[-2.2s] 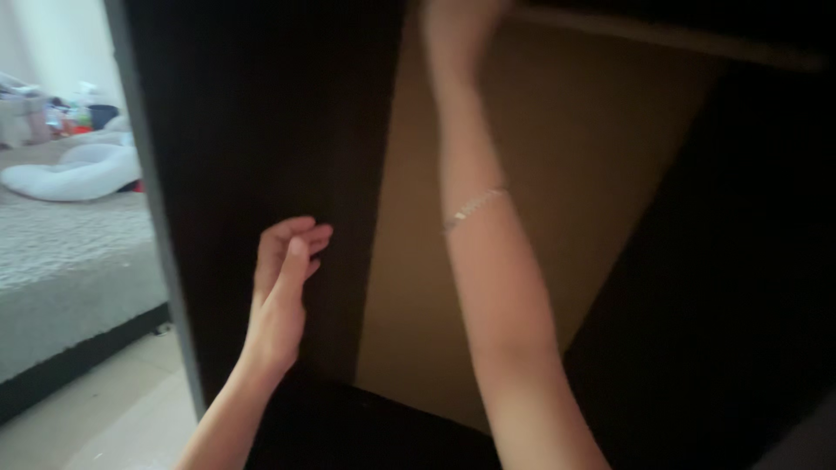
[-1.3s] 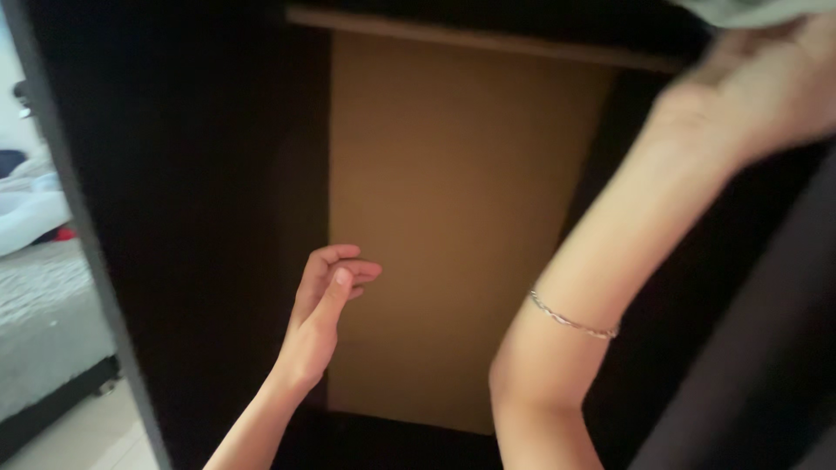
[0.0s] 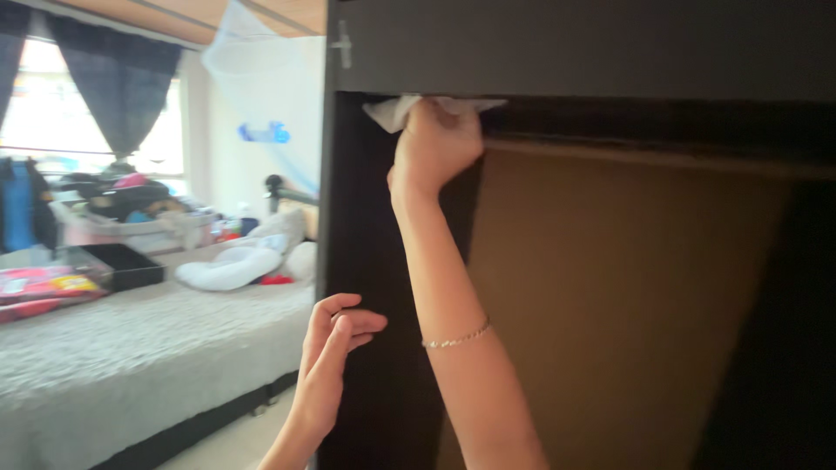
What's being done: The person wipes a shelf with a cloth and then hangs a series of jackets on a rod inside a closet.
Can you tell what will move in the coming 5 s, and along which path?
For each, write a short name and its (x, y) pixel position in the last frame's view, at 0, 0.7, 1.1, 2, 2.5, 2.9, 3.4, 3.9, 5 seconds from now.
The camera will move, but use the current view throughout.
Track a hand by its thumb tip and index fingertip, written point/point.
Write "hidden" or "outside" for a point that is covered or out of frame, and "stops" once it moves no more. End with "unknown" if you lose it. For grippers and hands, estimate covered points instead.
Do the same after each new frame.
white cloth wipe: (421, 111) (353, 234) (174, 366) (18, 371) (33, 315) (21, 290) (15, 313) outside hidden
left hand: (342, 318)/(357, 299) (258, 339)/(275, 320) (141, 385)/(140, 340) (2, 376)/outside (16, 315)/outside (15, 287)/outside outside outside outside
right hand: (430, 93)/(438, 88) (349, 233)/(361, 221) (221, 345)/(200, 344) (38, 371)/(26, 368) (46, 324)/(42, 320) (42, 300)/(40, 297) (32, 315)/(41, 311) outside outside

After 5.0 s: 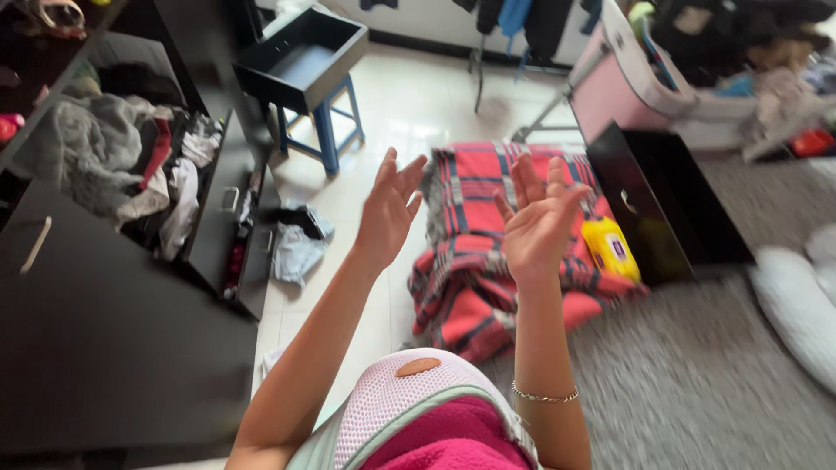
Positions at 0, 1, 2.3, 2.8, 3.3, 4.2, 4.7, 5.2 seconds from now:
blue jacket with black hood on a hanger: (513, 18) (513, 18) (513, 18) (513, 18) (513, 18) outside outside (584, 45)
left hand: (389, 168)/(395, 150) outside outside outside outside outside outside outside
right hand: (586, 191)/(551, 159) outside outside outside outside outside outside outside

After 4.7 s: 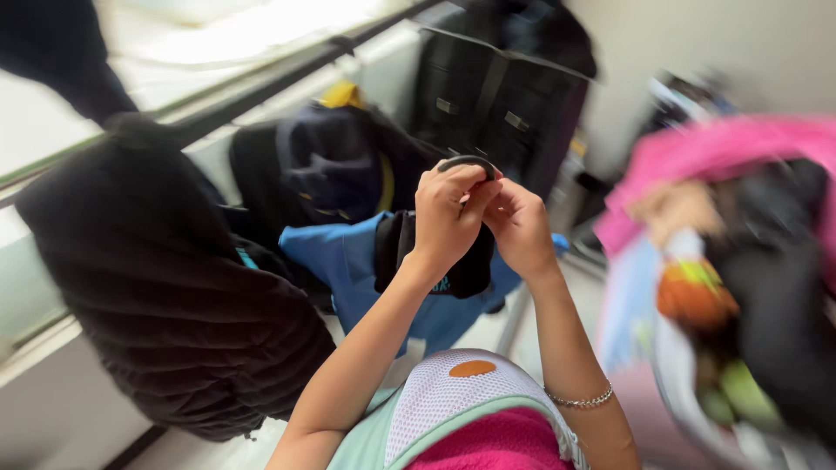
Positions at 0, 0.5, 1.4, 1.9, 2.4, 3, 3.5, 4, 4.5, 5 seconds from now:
blue jacket with black hood on a hanger: (405, 268) (593, 416) outside hidden hidden hidden hidden hidden hidden hidden
left hand: (495, 180)/(493, 175) outside unknown
right hand: (477, 197)/(471, 187) outside unknown

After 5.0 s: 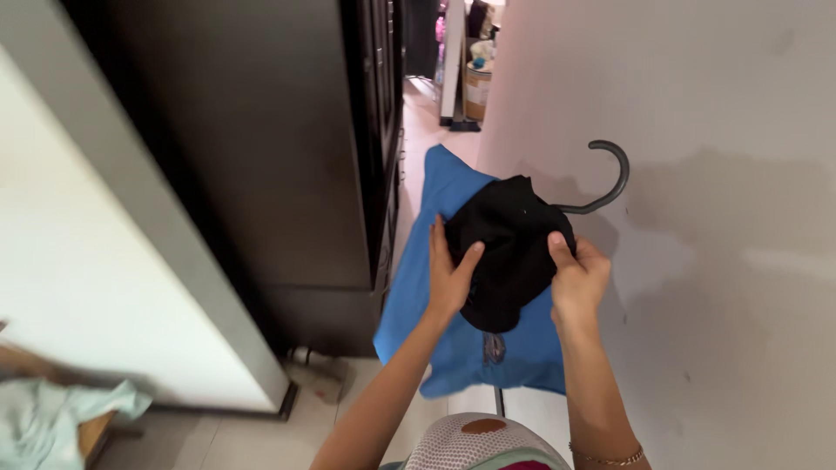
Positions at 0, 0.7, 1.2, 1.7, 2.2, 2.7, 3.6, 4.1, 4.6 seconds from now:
blue jacket with black hood on a hanger: (486, 281) (417, 132) (367, 93) (314, 49) (299, 64) (309, 65) outside outside hidden
left hand: (479, 245)/(435, 215) (407, 108)/(366, 105) (352, 81)/(329, 83) (329, 50)/(296, 49) (324, 64)/(297, 62) (328, 39)/(296, 40) (304, 15)/(273, 26) outside (443, 23)/(429, 24)
right hand: (553, 234)/(548, 242) (454, 69)/(453, 79) (399, 28)/(397, 33) outside outside outside outside outside (423, 11)/(422, 0)

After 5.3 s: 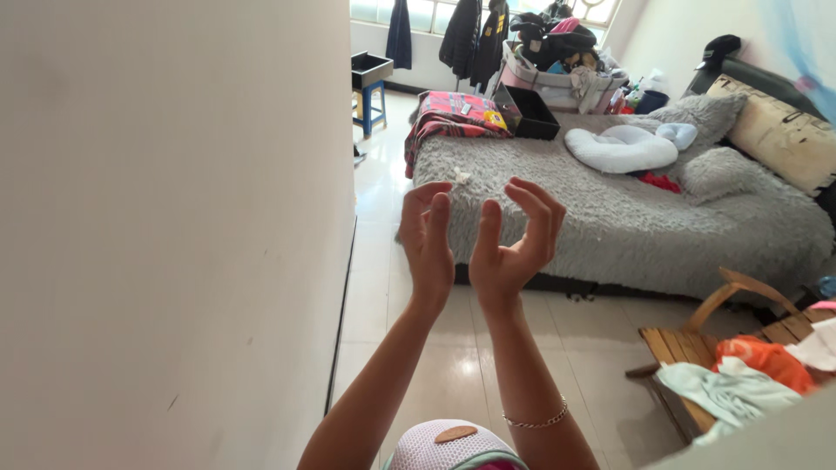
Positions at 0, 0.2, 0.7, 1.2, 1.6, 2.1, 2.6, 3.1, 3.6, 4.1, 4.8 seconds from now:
left hand: (439, 195)/(446, 186) (454, 143)/(458, 139) (394, 84)/(390, 81) (425, 48)/(422, 40) (392, 18)/(386, 15) (403, 15)/(397, 13) outside outside outside outside outside
right hand: (489, 198)/(507, 189) (496, 138)/(510, 132) (417, 77)/(426, 71) (432, 44)/(443, 38) (403, 13)/(412, 7) (413, 8)/(421, 4) (422, 3)/outside outside outside outside outside

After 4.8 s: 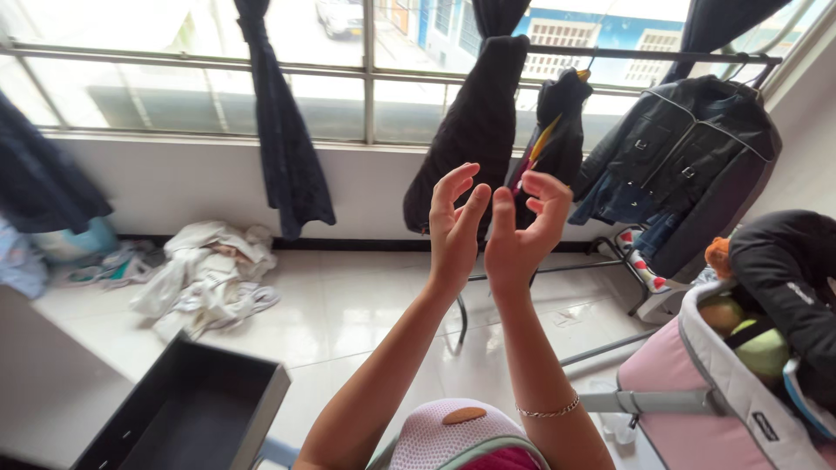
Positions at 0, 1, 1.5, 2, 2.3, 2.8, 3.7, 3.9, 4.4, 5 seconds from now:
black jacket with yellow and maroon trim on a hanger: (554, 144) (554, 144) (555, 165) (564, 166) (589, 165) (609, 213) (574, 329) (563, 408) outside outside
left hand: (483, 191)/(475, 170) (589, 78)/(588, 77) (586, 57)/(581, 58) (580, 62)/(578, 68) (610, 65)/(606, 64) (625, 104)/(623, 106) (638, 225)/(654, 211) (641, 285)/(650, 269) outside unknown
right hand: (505, 192)/(527, 179) (608, 84)/(623, 78) (593, 71)/(599, 69) (613, 63)/(608, 68) (651, 49)/(641, 58) (671, 92)/(662, 100) (664, 191)/(667, 212) (624, 304)/(665, 334) outside unknown

